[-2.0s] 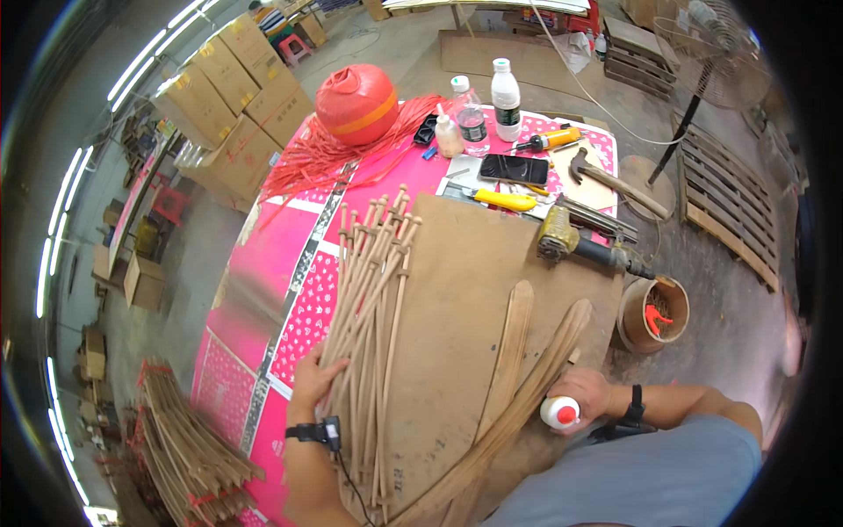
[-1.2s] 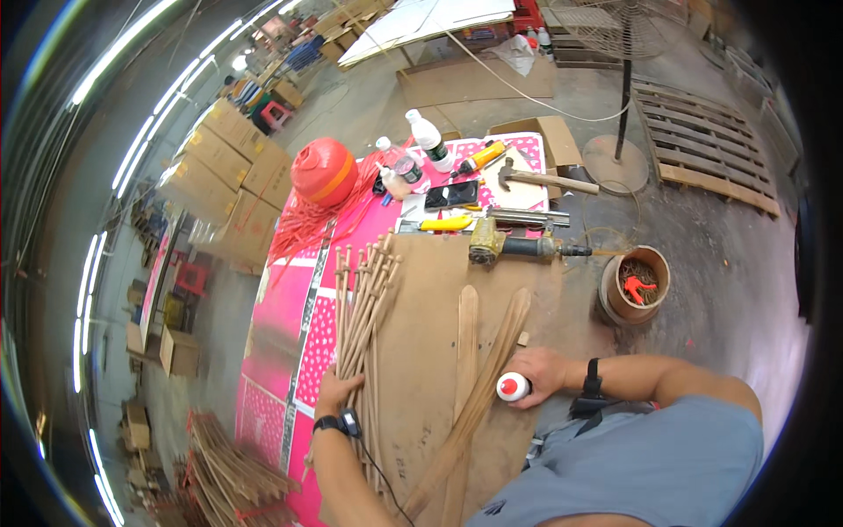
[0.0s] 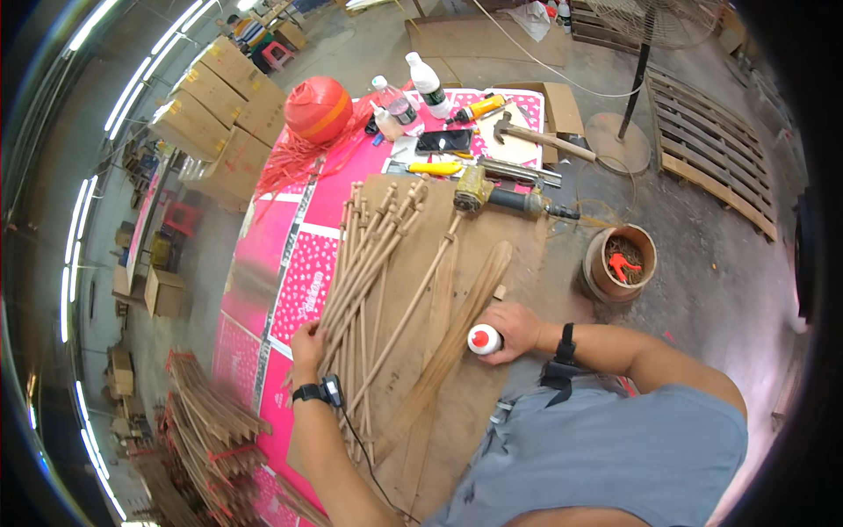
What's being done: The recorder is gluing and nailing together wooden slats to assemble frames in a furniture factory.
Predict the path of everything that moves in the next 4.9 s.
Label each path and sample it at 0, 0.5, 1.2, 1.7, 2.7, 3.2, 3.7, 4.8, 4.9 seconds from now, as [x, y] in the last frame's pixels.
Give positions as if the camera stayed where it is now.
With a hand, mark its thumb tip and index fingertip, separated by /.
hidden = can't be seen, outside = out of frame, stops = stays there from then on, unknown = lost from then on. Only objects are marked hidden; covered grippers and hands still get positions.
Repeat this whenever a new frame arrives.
white glue bottle with red nozzle: [483, 340] [484, 336] [481, 328] [487, 323] [498, 313] [496, 314] [495, 316] [483, 331] [480, 334]
thin wooden stick with pegs: [410, 310] [410, 310] [390, 289] [438, 368] [449, 367] [446, 366] [442, 366] [427, 366] [427, 367]
left hand: [322, 329]/[317, 323] [324, 322]/[311, 319] [369, 364]/[359, 362] [431, 412]/[423, 411] [436, 401]/[426, 400] [435, 403]/[424, 402] [433, 404]/[423, 400] [422, 414]/[414, 408] [422, 414]/[415, 408]
right hand: [483, 357]/[479, 330] [484, 355]/[480, 329] [483, 349]/[479, 320] [488, 347]/[483, 318] [496, 331]/[494, 303] [494, 332]/[493, 304] [494, 335]/[490, 307] [490, 315]/[472, 357] [488, 314]/[471, 347]

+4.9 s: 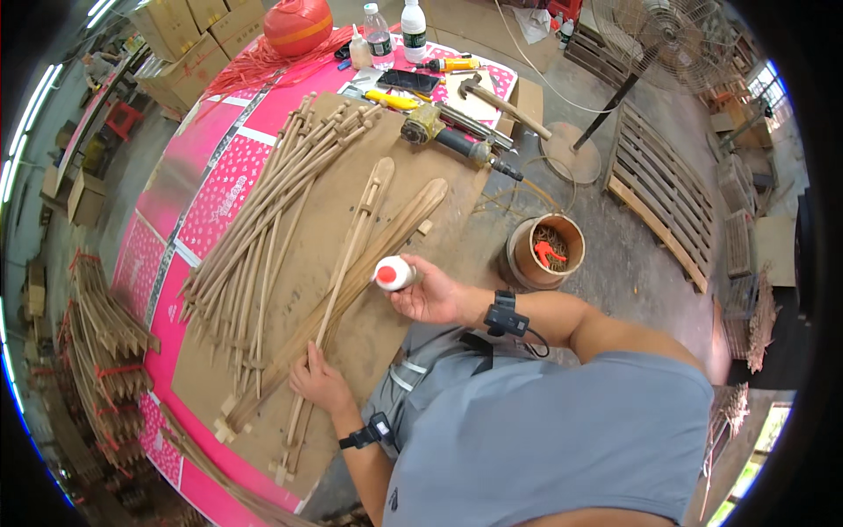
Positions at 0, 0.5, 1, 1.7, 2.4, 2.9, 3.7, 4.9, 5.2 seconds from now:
white glue bottle with red nozzle: [394, 273] [432, 181] [424, 187] [408, 192] [404, 189] [403, 189] [381, 257] [350, 315] [306, 398]
thin wooden stick with pegs: [328, 311] [332, 305] [332, 302] [329, 306] [327, 311] [327, 308] [324, 324] [320, 328] [305, 344]
right hand: [407, 253]/[382, 284] [425, 192]/[433, 169] [411, 205]/[423, 173] [396, 209]/[405, 184] [394, 205]/[405, 182] [393, 203]/[404, 181] [378, 277]/[382, 243] [361, 330]/[350, 293] [330, 400]/[305, 371]

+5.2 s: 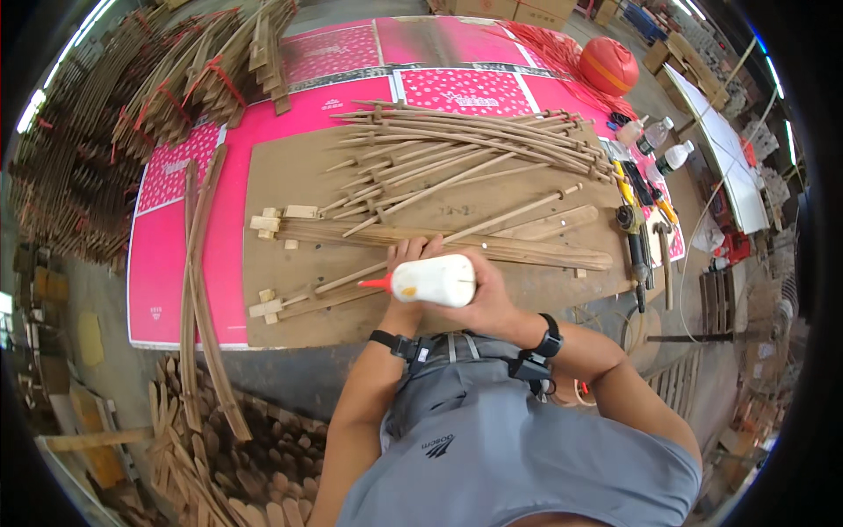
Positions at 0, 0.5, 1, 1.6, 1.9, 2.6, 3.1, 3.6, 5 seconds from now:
white glue bottle with red nozzle: [432, 281] [349, 296] [345, 300] [348, 299] [365, 284] [513, 283] [526, 283] stops
pneumatic nail gun: [634, 240] [634, 240] [634, 240] [634, 240] [634, 240] [634, 240] [634, 240] [634, 240] [545, 234]
thin wooden stick with pegs: [428, 245] [431, 244] [430, 240] [431, 240] [436, 244] [460, 248] [462, 247] [456, 249] [450, 256]
left hand: [443, 261]/[441, 241] [444, 251]/[448, 231] [445, 246]/[446, 225] [444, 248]/[447, 225] [455, 270]/[447, 240] [423, 264]/[428, 255] [420, 262]/[424, 253] [424, 263]/[428, 253] [433, 267]/[435, 256]
right hand: [427, 302]/[438, 261] [365, 311]/[370, 273] [366, 313]/[368, 277] [367, 308]/[371, 276] [382, 292]/[393, 257] [514, 276]/[488, 287] [545, 290]/[522, 311] [605, 256]/[620, 245] [538, 253]/[537, 237]

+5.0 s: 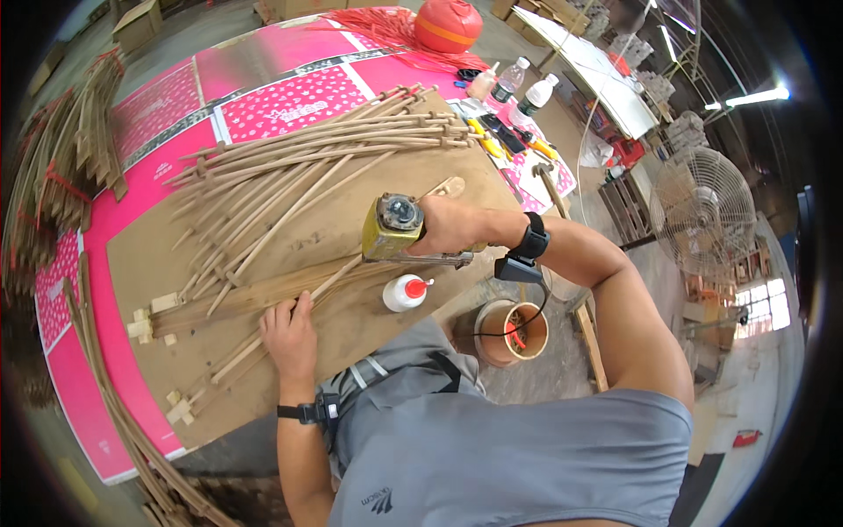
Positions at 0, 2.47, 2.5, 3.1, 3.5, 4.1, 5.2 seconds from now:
pneumatic nail gun: [408, 231] [370, 250] [370, 251] [487, 188] [503, 192] [515, 197] [515, 197]
thin wooden stick with pegs: [320, 289] [315, 293] [315, 292] [317, 285] [316, 283] [334, 265] [334, 265]
thin wooden stick with pegs: [270, 231] [270, 231] [270, 231] [270, 231] [270, 231] [270, 231] [314, 270]
left hand: [309, 305]/[306, 295] [317, 302]/[314, 291] [318, 302]/[314, 291] [311, 301]/[307, 291] [298, 299]/[287, 281] [292, 172]/[291, 157] [273, 293]/[269, 279]
right hand: [408, 253]/[402, 235] [376, 271]/[379, 253] [376, 271]/[379, 254] [493, 206]/[486, 186] [504, 211]/[507, 180] [392, 329]/[393, 282] [384, 315]/[391, 278]

